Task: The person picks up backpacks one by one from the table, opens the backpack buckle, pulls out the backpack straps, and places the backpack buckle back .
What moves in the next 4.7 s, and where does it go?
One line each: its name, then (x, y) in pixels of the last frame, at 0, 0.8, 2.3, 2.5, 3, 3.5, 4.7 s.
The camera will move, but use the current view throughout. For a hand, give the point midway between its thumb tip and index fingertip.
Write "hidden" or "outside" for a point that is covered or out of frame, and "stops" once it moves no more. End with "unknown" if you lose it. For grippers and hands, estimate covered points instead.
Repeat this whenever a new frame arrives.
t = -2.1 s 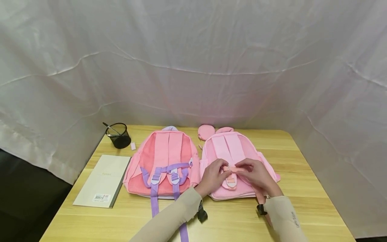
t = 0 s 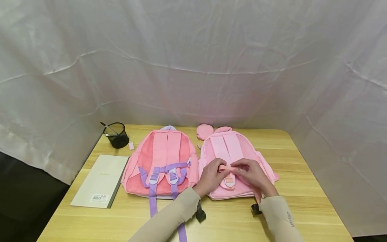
left hand: (229, 167) (229, 168) (229, 168) (229, 168) (230, 168) (231, 168) (233, 175)

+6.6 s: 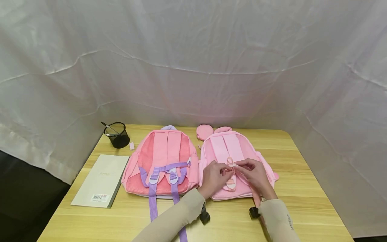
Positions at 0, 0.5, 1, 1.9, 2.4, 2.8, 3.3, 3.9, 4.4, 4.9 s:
left hand: (234, 172) (234, 173) (233, 171) (233, 169) (234, 172) (235, 173) (232, 163) (231, 159) stops

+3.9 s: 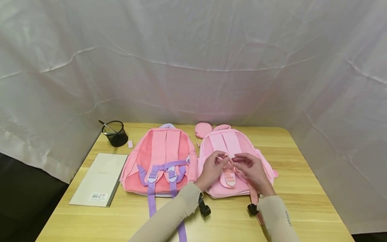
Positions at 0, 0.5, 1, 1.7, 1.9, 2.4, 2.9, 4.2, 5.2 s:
left hand: (230, 157) (230, 157) (229, 158) (230, 160) (230, 160) (230, 161) (231, 161) (233, 168) (237, 167)
right hand: (236, 160) (233, 163) (236, 159) (235, 159) (234, 159) (233, 160) (235, 157) (235, 156) (238, 151)

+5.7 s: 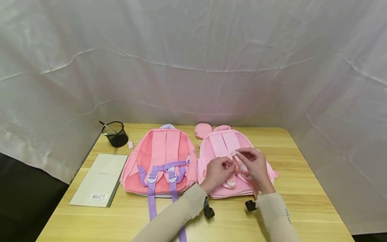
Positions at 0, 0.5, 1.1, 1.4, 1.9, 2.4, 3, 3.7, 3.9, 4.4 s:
pink chest strap with white buckle: (235, 161) (235, 161) (235, 161) (236, 161) (241, 161) (242, 162) (245, 166) stops
left hand: (236, 166) (236, 168) (234, 167) (229, 167) (227, 169) stops
right hand: (238, 152) (237, 152) (238, 151) (240, 150) (249, 148) (258, 151) (266, 160) (268, 166) (268, 167) (268, 170)

